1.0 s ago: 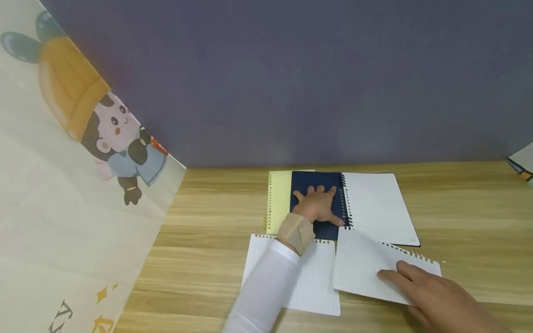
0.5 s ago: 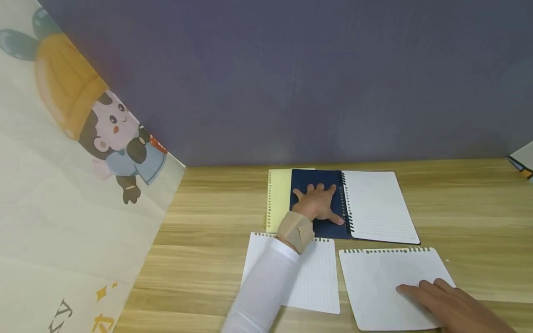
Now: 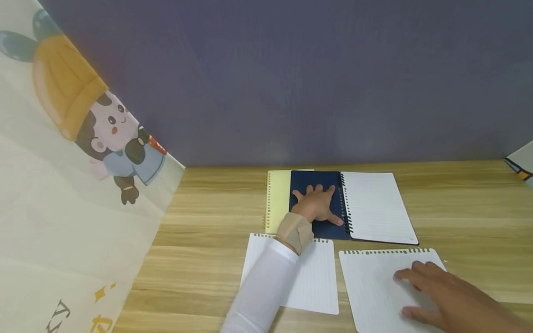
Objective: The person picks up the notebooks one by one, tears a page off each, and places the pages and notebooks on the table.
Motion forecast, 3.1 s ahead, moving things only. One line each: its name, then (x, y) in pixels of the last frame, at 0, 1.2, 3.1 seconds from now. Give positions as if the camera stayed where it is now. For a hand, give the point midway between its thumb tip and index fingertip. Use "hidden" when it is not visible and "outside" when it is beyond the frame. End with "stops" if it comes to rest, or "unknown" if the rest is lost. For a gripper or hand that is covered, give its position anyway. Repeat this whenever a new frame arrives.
navy blue spiral notebook: (351, 206) (350, 207) (379, 204)
left hand: (342, 204) (349, 230) (370, 227)
right hand: (403, 300) (374, 219) unknown

